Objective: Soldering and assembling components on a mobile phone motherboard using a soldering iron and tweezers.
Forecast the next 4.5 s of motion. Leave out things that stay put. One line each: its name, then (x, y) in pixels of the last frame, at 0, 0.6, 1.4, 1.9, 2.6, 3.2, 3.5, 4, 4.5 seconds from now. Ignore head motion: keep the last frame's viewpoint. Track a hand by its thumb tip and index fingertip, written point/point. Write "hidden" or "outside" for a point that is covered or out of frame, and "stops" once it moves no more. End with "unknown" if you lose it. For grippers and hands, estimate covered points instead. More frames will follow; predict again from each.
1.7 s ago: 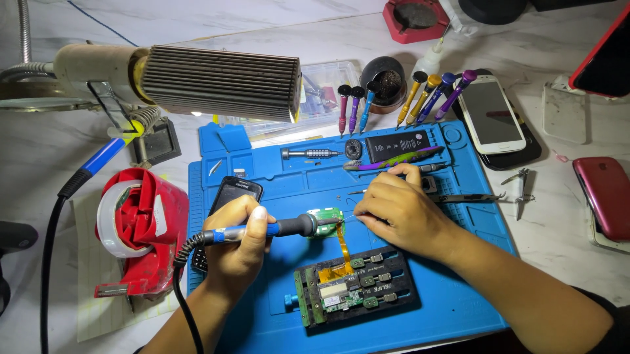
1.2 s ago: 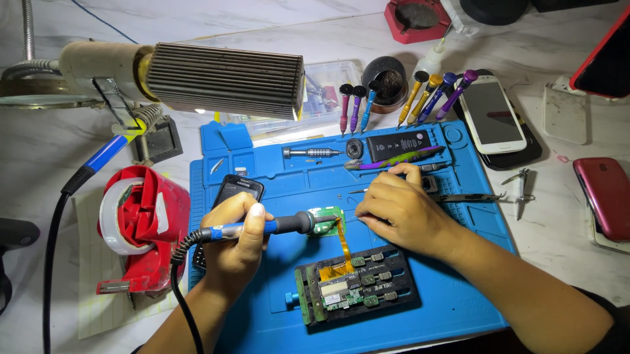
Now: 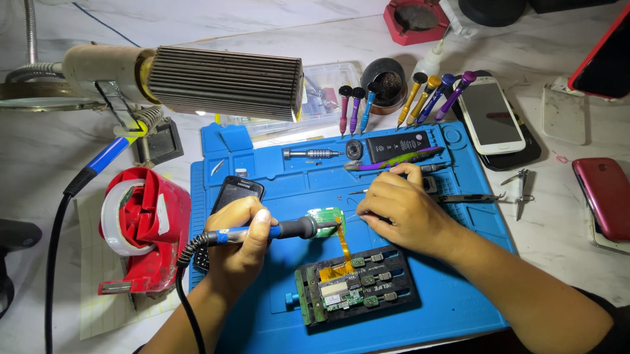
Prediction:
blue and grey soldering iron: (273, 231) (274, 229) (274, 231) (273, 234) (263, 231) (254, 231) (249, 234) (251, 234) (259, 232)
red spool of solder wire: hidden hidden hidden hidden (407, 208) (440, 160) (435, 160) (444, 171) (441, 172)
left hand: (263, 213)/(271, 232) (265, 212)/(271, 233) (265, 214)/(271, 234) (263, 217)/(267, 236) (250, 216)/(261, 232) (235, 217)/(249, 230) (234, 220)/(249, 234) (240, 221)/(251, 232) (249, 217)/(257, 232)
right hand: (362, 213)/(364, 218) (363, 213)/(365, 218) (363, 212)/(365, 217) (368, 201)/(368, 206) (402, 221)/(387, 200) (441, 165)/(429, 150) (442, 168)/(423, 147) (435, 173)/(422, 151) (427, 177)/(420, 152)

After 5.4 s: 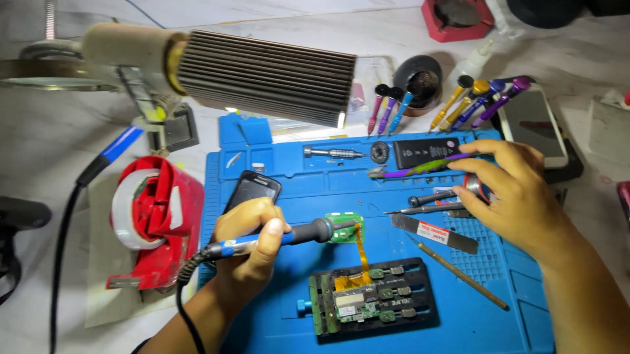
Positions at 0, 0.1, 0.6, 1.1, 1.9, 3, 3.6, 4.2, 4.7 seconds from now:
red spool of solder wire: (476, 188) (478, 188) (475, 188) (476, 186) (476, 187) (490, 182) stops
curved metal tweezers: (461, 214) (461, 214) (461, 214) (461, 214) (461, 214) (461, 214) (473, 224) (458, 203) (413, 198)
right hand: (459, 189)/(453, 168) (459, 188)/(453, 170) (455, 188)/(454, 171) (457, 187)/(454, 171) (453, 187)/(452, 173) (501, 184)/(493, 184) (492, 229)/(489, 226) (449, 216)/(443, 208) (402, 221)/(408, 208)

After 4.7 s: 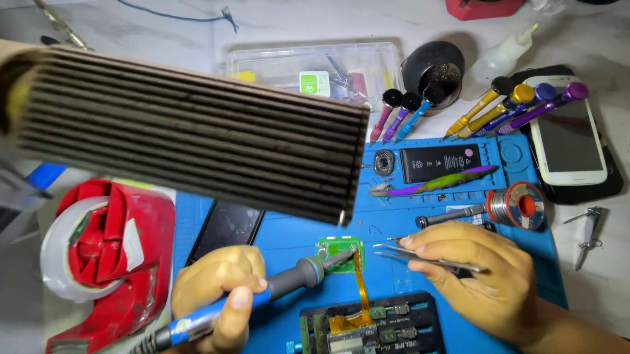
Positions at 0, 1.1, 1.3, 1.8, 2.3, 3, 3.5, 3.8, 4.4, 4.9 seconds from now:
blue and grey soldering iron: (260, 295) (276, 297) (278, 297) (279, 300) (278, 306) (280, 311) (280, 311) (272, 303) (274, 294) (277, 297)
curved metal tweezers: (430, 260) (408, 261) stops
left hand: (243, 285)/(260, 295) (265, 293)/(270, 306) (266, 291)/(271, 304) (268, 295)/(270, 308) (267, 299)/(270, 312) (269, 302)/(276, 317) (270, 308)/(277, 318) (260, 300)/(269, 310) (263, 289)/(270, 300) (266, 293)/(274, 302)
right hand: (410, 266)/(419, 251) (391, 267)/(401, 256) stops

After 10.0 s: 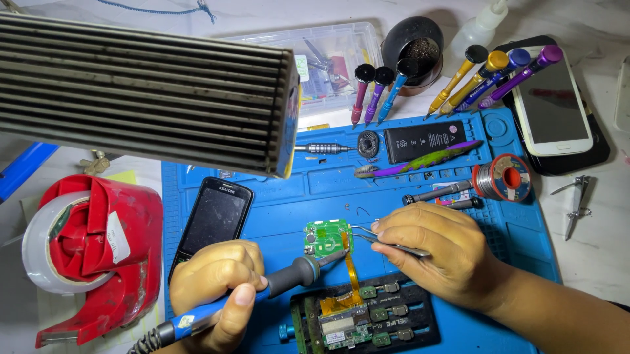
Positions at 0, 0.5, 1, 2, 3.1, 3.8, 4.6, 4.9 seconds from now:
blue and grey soldering iron: (261, 290) (262, 281) (262, 277) (258, 279) (262, 287) (256, 278) (237, 298) (232, 302)
curved metal tweezers: (391, 244) (391, 244) (391, 244) (391, 244) (392, 244) (401, 237) (391, 184) (391, 184)
brass-handled scalpel: hidden hidden hidden hidden hidden hidden (461, 290) (445, 288)
left hand: (247, 285)/(253, 299) (249, 274)/(256, 289) (250, 272)/(258, 283) (245, 275)/(255, 286) (248, 283)/(254, 298) (243, 270)/(253, 284) (217, 289)/(234, 301) (216, 295)/(230, 304)
right hand: (371, 246)/(382, 239) (371, 246)/(382, 239) (371, 246)/(382, 239) (371, 246)/(382, 239) (372, 246)/(383, 239) (383, 242)/(393, 230) (447, 276)/(452, 266) (443, 299)/(463, 293)

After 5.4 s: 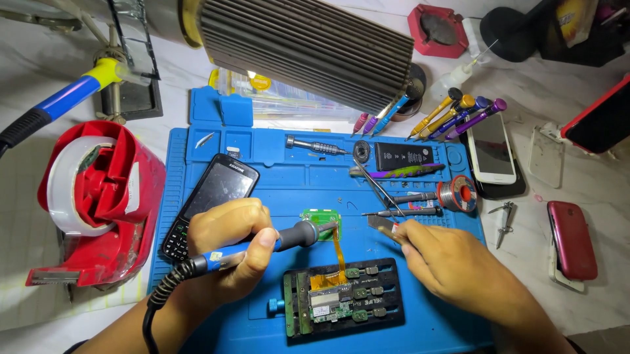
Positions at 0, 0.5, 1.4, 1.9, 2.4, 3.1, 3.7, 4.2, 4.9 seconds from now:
brass-handled scalpel: (405, 242) (382, 238) (378, 240) (379, 240) (377, 235) (375, 232) (374, 229) (374, 232) (375, 235)
right hand: (404, 251)/(400, 244) (392, 250)/(375, 227) (396, 251)/(370, 236) (398, 250)/(370, 233) (405, 247)/(373, 228) (390, 244)/(373, 230) (392, 243)/(370, 223) (397, 245)/(369, 225) (392, 250)/(370, 228)

